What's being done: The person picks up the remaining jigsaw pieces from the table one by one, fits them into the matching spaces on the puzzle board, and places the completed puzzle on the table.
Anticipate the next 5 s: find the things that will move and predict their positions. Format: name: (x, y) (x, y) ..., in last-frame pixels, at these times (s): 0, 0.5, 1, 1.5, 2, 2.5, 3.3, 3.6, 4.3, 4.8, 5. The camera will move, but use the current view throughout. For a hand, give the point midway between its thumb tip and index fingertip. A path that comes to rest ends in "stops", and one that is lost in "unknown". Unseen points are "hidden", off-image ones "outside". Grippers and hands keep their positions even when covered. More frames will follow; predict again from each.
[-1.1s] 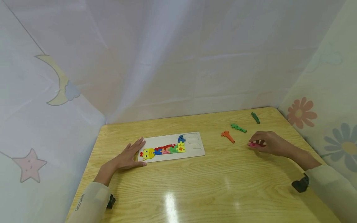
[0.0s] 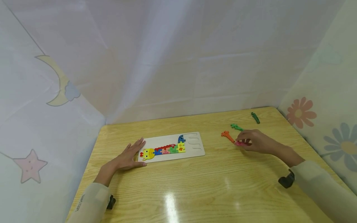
pink giraffe leg puzzle piece: (243, 144) (236, 144) (231, 144) (227, 144) (223, 145) (219, 145) (214, 144) (211, 144) (207, 145) (203, 145) (201, 145)
right hand: (243, 146) (237, 145) (232, 146) (228, 146) (224, 147) (219, 147) (214, 146) (211, 147) (206, 148) (202, 148) (201, 148)

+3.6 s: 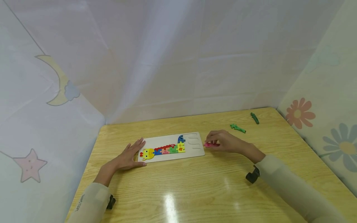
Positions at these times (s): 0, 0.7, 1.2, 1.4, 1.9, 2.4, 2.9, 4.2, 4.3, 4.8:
pink giraffe leg puzzle piece: (211, 144) (207, 145) (203, 146) (201, 146) (198, 146) (194, 147) (192, 147) stops
right hand: (211, 147) (206, 148) (202, 148) (201, 148) (198, 149) (195, 149) stops

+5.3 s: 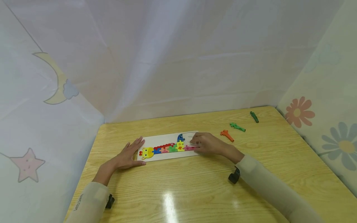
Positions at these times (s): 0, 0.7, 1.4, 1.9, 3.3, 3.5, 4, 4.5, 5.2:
right hand: (196, 148) (203, 146) (213, 142) (220, 139) (236, 133) (237, 133) (239, 131) stops

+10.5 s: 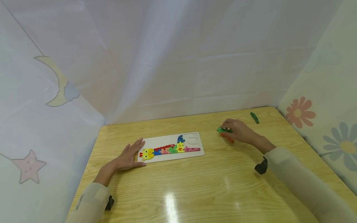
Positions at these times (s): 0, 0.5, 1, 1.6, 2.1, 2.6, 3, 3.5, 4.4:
light green giraffe leg puzzle piece: (224, 130) (221, 132) (218, 132) (215, 133) (211, 134) (208, 135) (206, 136) (203, 138) (198, 140)
right hand: (225, 133) (223, 134) (220, 134) (216, 136) (213, 136) (209, 138) (207, 139) (204, 141) (199, 143)

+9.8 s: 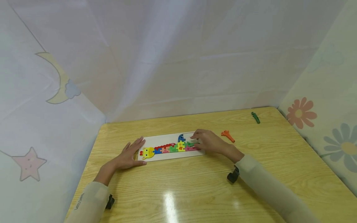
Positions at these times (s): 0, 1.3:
right hand: (196, 144) (216, 139)

